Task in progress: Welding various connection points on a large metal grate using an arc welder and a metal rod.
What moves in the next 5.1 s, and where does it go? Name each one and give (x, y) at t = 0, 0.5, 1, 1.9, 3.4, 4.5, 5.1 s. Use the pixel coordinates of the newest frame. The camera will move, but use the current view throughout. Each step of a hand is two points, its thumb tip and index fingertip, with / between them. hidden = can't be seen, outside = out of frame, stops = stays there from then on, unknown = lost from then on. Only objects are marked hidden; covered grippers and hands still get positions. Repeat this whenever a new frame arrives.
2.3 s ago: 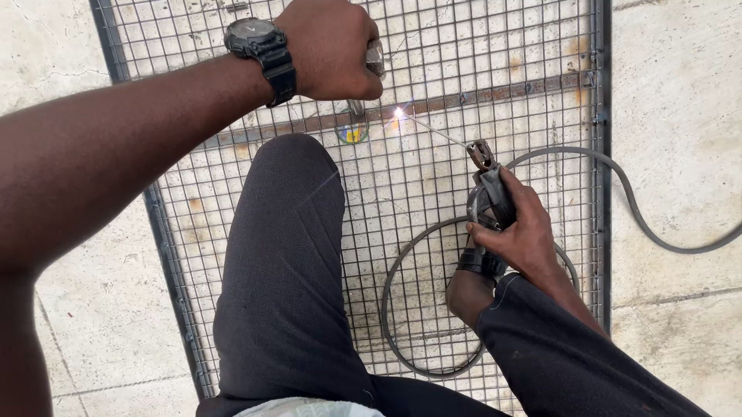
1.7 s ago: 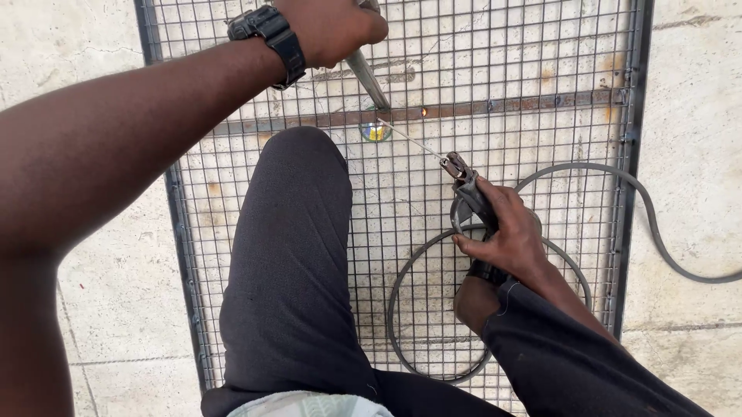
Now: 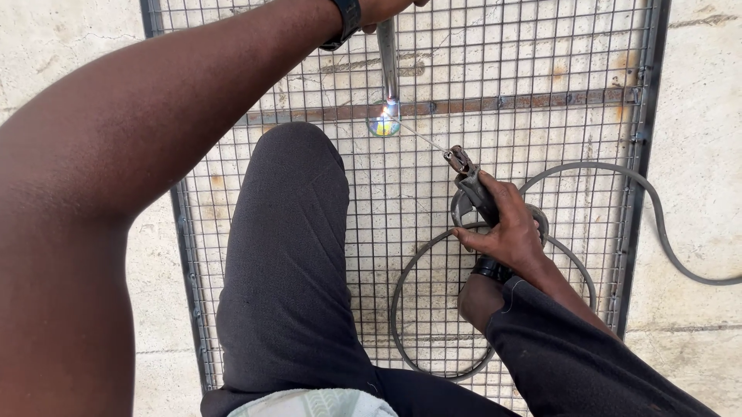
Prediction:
black welding electrode holder with electrode: (474, 195) (517, 223) (550, 281) (412, 220) (382, 212) (384, 214) (332, 202)
gray metal chisel rod: hidden hidden (344, 72) (268, 132) (290, 118) (285, 121) (197, 157)
right hand: (456, 235)/(481, 171) (496, 270)/(527, 199) (500, 318)/(565, 260) (381, 237)/(424, 186) (352, 237)/(398, 182) (352, 236)/(400, 185) (309, 238)/(345, 173)

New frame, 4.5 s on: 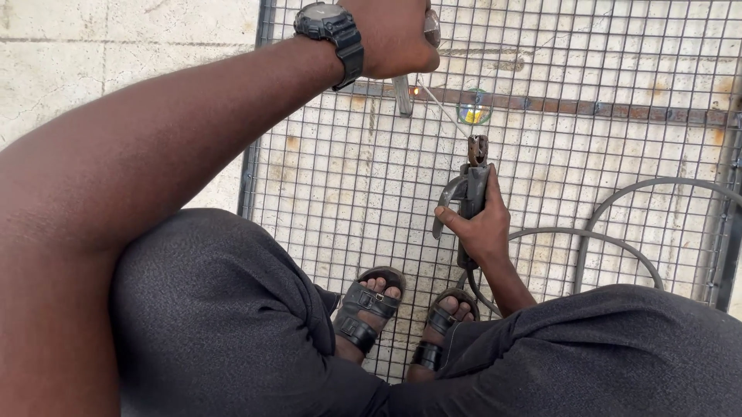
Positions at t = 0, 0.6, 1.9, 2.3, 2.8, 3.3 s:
black welding electrode holder with electrode: (474, 195) (421, 174) (410, 176) (409, 175) (440, 184) (384, 184)
gray metal chisel rod: (412, 70) (317, 89) (336, 75) (332, 75) (318, 77) (271, 49)
left hand: (422, 56)/(410, 31) (314, 79)/(298, 65) (341, 74)/(324, 58) (338, 68)/(321, 46) (321, 63)/(309, 45) (277, 15)/(268, 31)
right hand: (436, 211)/(493, 168) (389, 207)/(438, 147) (381, 207)/(429, 147) (381, 207)/(427, 148) (408, 201)/(444, 154) (358, 213)/(387, 152)

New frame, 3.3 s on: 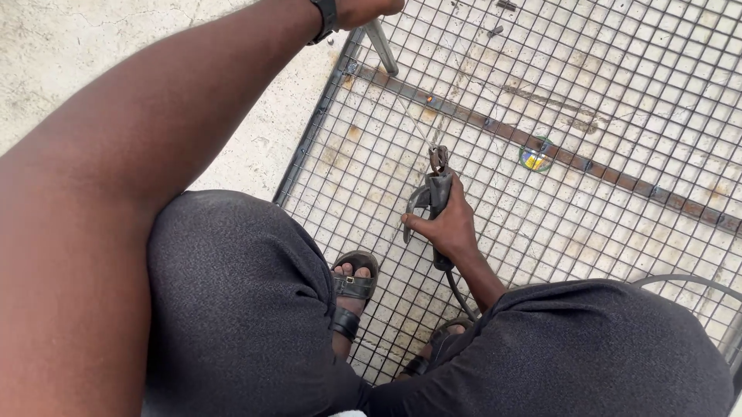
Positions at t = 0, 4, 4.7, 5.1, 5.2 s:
black welding electrode holder with electrode: (438, 198) outside outside outside outside
gray metal chisel rod: (378, 38) outside outside outside outside
left hand: (397, 9)/(382, 21) outside outside outside outside
right hand: (405, 218)/(449, 169) outside outside outside outside

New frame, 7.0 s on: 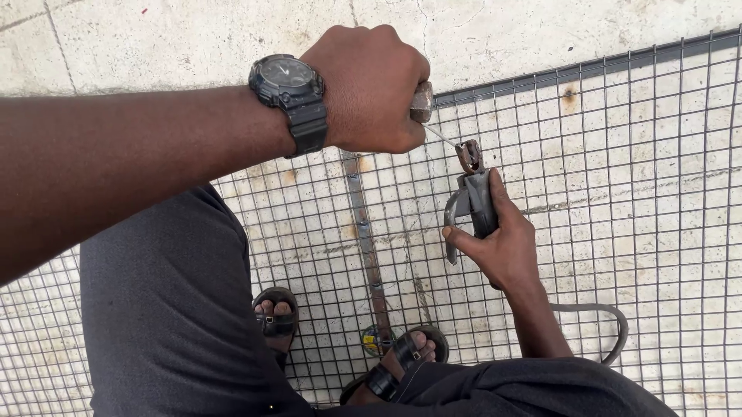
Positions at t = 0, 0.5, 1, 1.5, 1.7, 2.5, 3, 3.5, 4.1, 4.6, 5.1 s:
black welding electrode holder with electrode: (478, 202) (477, 198) (506, 248) (500, 319) (510, 333) (460, 209) (454, 198) (455, 199) (457, 197) (449, 247) (437, 294)
gray metal chisel rod: (421, 102) (410, 99) (387, 100) (427, 109) (489, 96) (629, 51) (628, 40) (637, 45) (635, 43) (493, 100) (496, 78)
left hand: (406, 123)/(399, 86) (397, 118)/(387, 84) (382, 117)/(368, 91) (423, 116)/(421, 83) (500, 97)/(508, 66) (593, 45)/(570, 59) (591, 36)/(569, 49) (596, 42)/(580, 51) (597, 37)/(575, 53) (584, 50)/(564, 59) (545, 51)/(523, 59)
right hand: (446, 230)/(496, 171) (446, 229)/(495, 170) (465, 273)/(534, 226) (455, 336)/(525, 296) (464, 347)/(536, 312) (426, 239)/(471, 196) (421, 226)/(467, 189) (421, 226)/(469, 188) (421, 226)/(467, 195) (420, 277)/(462, 237) (407, 321)/(446, 282)

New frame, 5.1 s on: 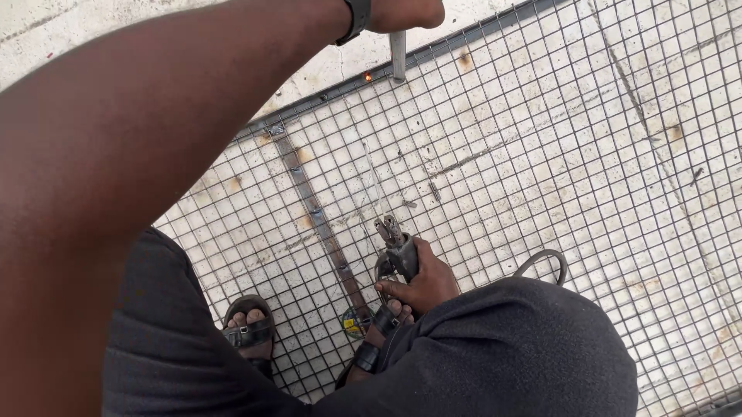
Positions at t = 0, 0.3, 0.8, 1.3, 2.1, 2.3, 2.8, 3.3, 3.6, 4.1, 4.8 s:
black welding electrode holder with electrode: (401, 257) (407, 265) (431, 177) (428, 149) (425, 148) (425, 149) (423, 145) (425, 145) (424, 146) (432, 209) (436, 209)
gray metal chisel rod: (398, 49) (442, 46) outside outside outside outside outside outside outside outside (450, 40)
left hand: (430, 18)/(415, 28) (475, 18)/(464, 19) outside/(504, 1) outside/(506, 2) outside outside/(513, 0) outside outside/(514, 2) outside/(510, 4) outside/(503, 8) (489, 11)/(481, 9)
right hand: (379, 288)/(407, 246) (382, 293)/(416, 247) (402, 206)/(440, 168) (401, 174)/(436, 143) (398, 172)/(436, 142) (399, 173)/(435, 145) (397, 170)/(433, 138) (399, 171)/(434, 140) (399, 171)/(435, 144) (405, 231)/(437, 202) (444, 256)/(471, 226)

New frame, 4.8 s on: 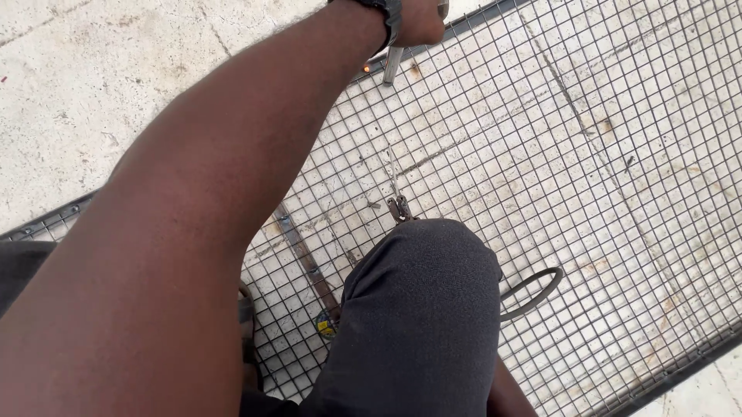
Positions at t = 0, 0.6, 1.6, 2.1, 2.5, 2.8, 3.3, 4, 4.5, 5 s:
black welding electrode holder with electrode: (401, 211) (477, 263) (594, 163) (491, 134) (465, 104) (459, 106) (456, 109) (456, 106) (455, 106) (488, 132)
gray metal chisel rod: (398, 56) (395, 50) outside outside (457, 7) (454, 10) (452, 18) (449, 24) (449, 27) (455, 11)
left hand: (428, 29)/(422, 27) (397, 47)/(389, 41) outside outside outside outside outside outside outside outside
right hand: (411, 255)/(435, 225) (462, 283)/(480, 258) (586, 184)/(606, 159) (503, 156)/(491, 118) (472, 121)/(469, 87) (463, 125)/(460, 89) (461, 126)/(462, 93) (461, 123)/(463, 90) (461, 121)/(463, 90) (499, 154)/(492, 114)

